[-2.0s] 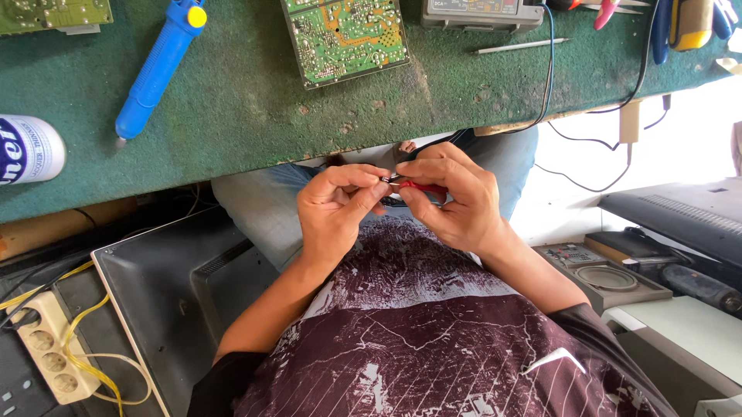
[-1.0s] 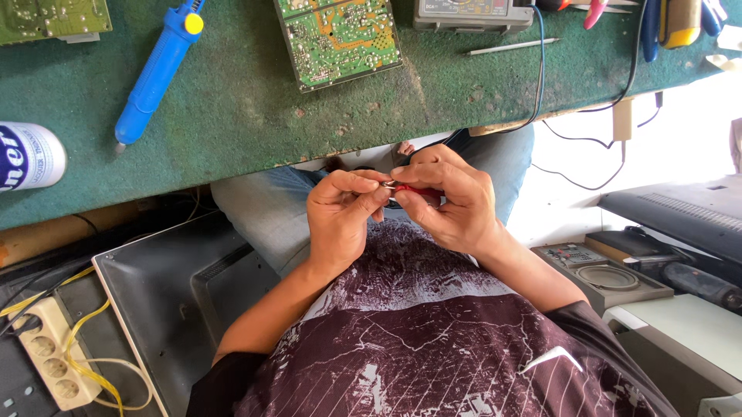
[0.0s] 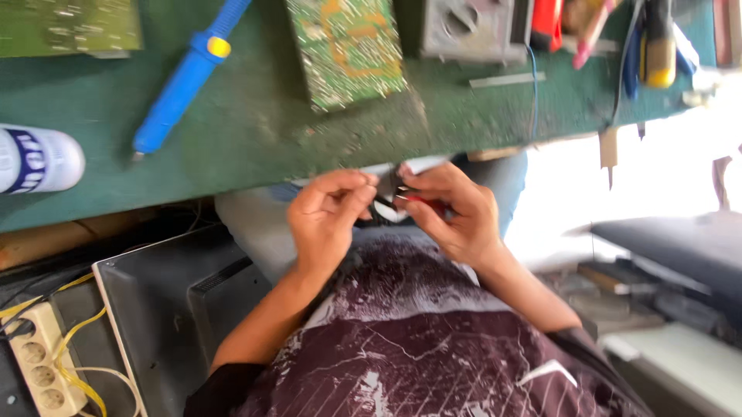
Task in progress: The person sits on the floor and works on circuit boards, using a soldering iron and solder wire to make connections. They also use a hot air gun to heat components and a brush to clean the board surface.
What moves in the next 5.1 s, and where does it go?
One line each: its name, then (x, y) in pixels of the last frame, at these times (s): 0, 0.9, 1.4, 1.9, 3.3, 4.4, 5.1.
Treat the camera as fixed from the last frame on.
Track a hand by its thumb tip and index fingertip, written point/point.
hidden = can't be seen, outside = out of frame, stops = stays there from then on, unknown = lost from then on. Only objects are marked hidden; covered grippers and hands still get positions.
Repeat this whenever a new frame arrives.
brown circuit board with green underside: hidden hidden hidden outside outside (391, 76) (530, 150)
green circuit board with orange traces: (347, 46) (347, 46) (347, 46) (347, 46) (347, 46) (347, 46) (355, 33)
red multimeter probe: (427, 203) (471, 196) (472, 190) (469, 185) (472, 185) (476, 132) (573, 206)
left hand: (373, 189)/(363, 183) (221, 82)/(224, 76) outside outside outside (288, 141)/(278, 121) (343, 107)/(294, 13)
right hand: (406, 202)/(404, 180) (462, 204)/(457, 190) (463, 185)/(465, 169) (462, 185)/(467, 167) (464, 190)/(464, 173) (458, 146)/(475, 105) (554, 207)/(570, 203)

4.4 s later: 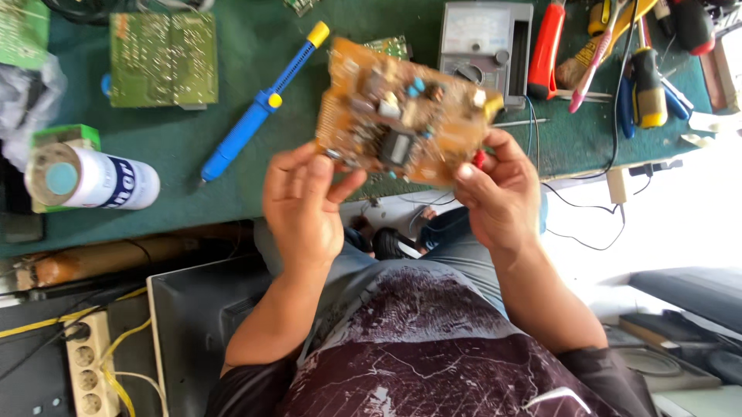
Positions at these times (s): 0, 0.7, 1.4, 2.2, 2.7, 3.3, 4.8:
brown circuit board with green underside: (403, 114) (535, 181) (461, 167) (415, 165) (410, 168) (394, 176) (389, 165)
green circuit board with orange traces: (388, 49) (374, 85) (393, 85) stops
red multimeter probe: (479, 159) (580, 232) (522, 204) (486, 189) (482, 188) (500, 210) hidden
yellow-handled paintbrush: (603, 44) (603, 44) (603, 44) (603, 44) (603, 44) (603, 44) (675, 83)
left hand: (320, 162)/(313, 148) (367, 142)/(331, 71) (291, 155)/(292, 155) (399, 201)/(404, 196) (396, 203)/(396, 204) (380, 216)/(360, 143) (389, 210)/(355, 139)
right hand: (462, 171)/(477, 137) (563, 233)/(578, 229) (504, 206)/(515, 199) (466, 195)/(465, 180) (460, 199)/(465, 187) (482, 213)/(471, 209) (678, 91)/(654, 81)

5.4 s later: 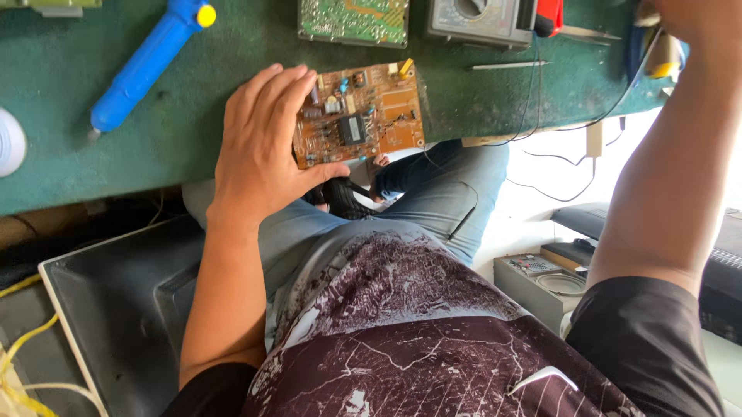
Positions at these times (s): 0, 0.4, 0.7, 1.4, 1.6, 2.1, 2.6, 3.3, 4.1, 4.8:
brown circuit board with green underside: (357, 115) (365, 107) (372, 110) (359, 101) (343, 104) (338, 95) (337, 90) (348, 78) (356, 79) (360, 84)
yellow-handled paintbrush: outside outside outside (588, 10) (504, 73) (322, 132) (327, 106) (357, 107) (350, 123) (402, 89)
left hand: (354, 169)/(312, 78) (358, 158)/(323, 65) (357, 163)/(320, 71) (349, 160)/(307, 66) (344, 159)/(301, 63) (346, 153)/(307, 59) (348, 145)/(313, 51) (350, 138)/(325, 38) (347, 134)/(341, 76) (345, 133)/(344, 76)
right hand: outside/(667, 3) outside/(740, 4) outside unknown

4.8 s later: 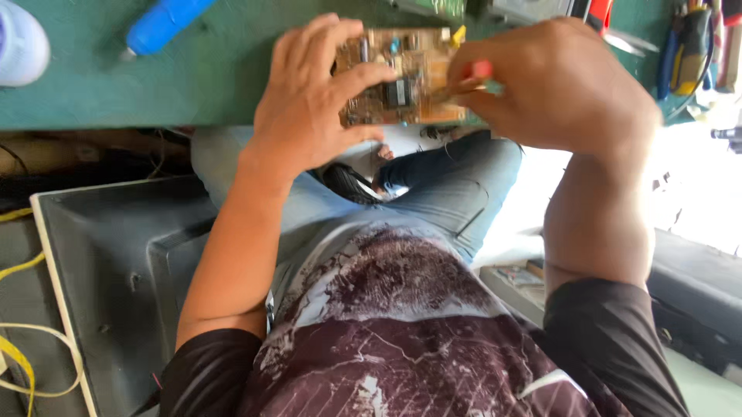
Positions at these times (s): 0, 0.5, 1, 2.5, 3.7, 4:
brown circuit board with green underside: (400, 76) (399, 87) (387, 93) (387, 126) (394, 128) (391, 109)
yellow-handled paintbrush: (464, 83) (705, 46) outside stops
left hand: (377, 125)/(386, 68) (386, 138)/(381, 68) (345, 145)/(322, 115) (304, 79)/(299, 65) (375, 211)/(364, 203) (402, 211)/(406, 181)
right hand: (439, 99)/(439, 97) (715, 24)/(722, 9) (617, 64)/(608, 63) (476, 71)/(497, 52) (425, 68)/(424, 44) (419, 95)/(422, 54)

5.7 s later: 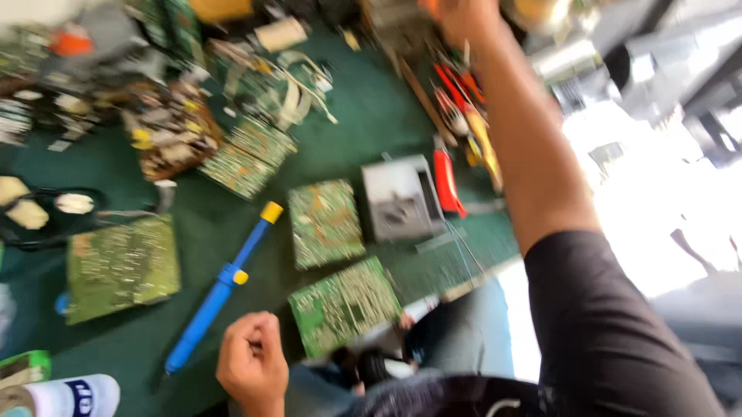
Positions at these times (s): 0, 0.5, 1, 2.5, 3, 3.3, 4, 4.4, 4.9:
orange-handled soldering iron: (434, 7) (511, 138) (611, 307) (501, 329) (494, 336) (468, 313) (406, 345) (407, 326) (403, 279)
blue spool of solder wire: hidden hidden hidden hidden hidden hidden (345, 400) (329, 384) (302, 381)
left hand: (264, 317)/(264, 316) (258, 318)/(255, 310) (90, 393)/(76, 394) unknown
right hand: (421, 2)/(446, 15) outside (613, 311)/(608, 307) (533, 336)/(518, 325) (529, 344)/(514, 332) (499, 352)/(489, 321) (405, 392)/(407, 379) (405, 357)/(404, 349) (386, 319)/(398, 305)

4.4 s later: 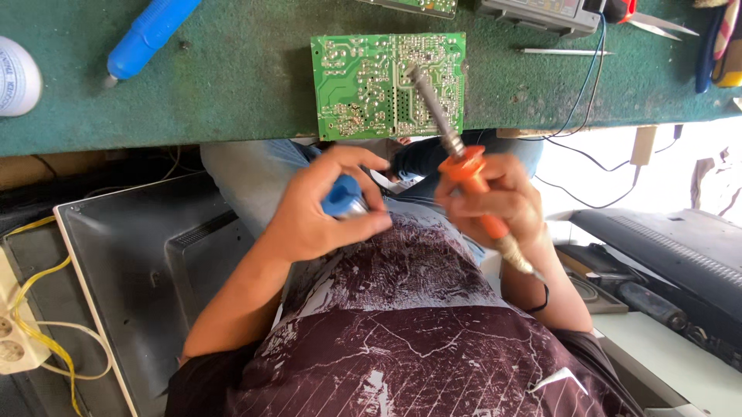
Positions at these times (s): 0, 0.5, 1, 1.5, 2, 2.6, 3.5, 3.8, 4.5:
orange-handled soldering iron: (465, 169) (505, 104) (486, 174) (500, 104) (512, 107) (547, 163) (478, 185) (472, 184) (470, 185)
blue spool of solder wire: (344, 198) (311, 181) (363, 208) (282, 201) (300, 189) (322, 185) (323, 176) stops
left hand: (388, 227)/(380, 164) (360, 177)/(338, 153) (393, 252)/(379, 160) (328, 188)/(299, 173) (340, 179)/(318, 164) (361, 163)/(327, 148) (360, 153)/(330, 137) (361, 153)/(331, 139) (361, 148)/(336, 137)
right hand: (443, 202)/(449, 194) (444, 149)/(478, 138) (441, 215)/(482, 212) (454, 130)/(478, 133) (461, 126)/(486, 133) (582, 200)/(586, 172) (492, 199)/(497, 189) (486, 198)/(492, 188) (485, 201)/(491, 188)

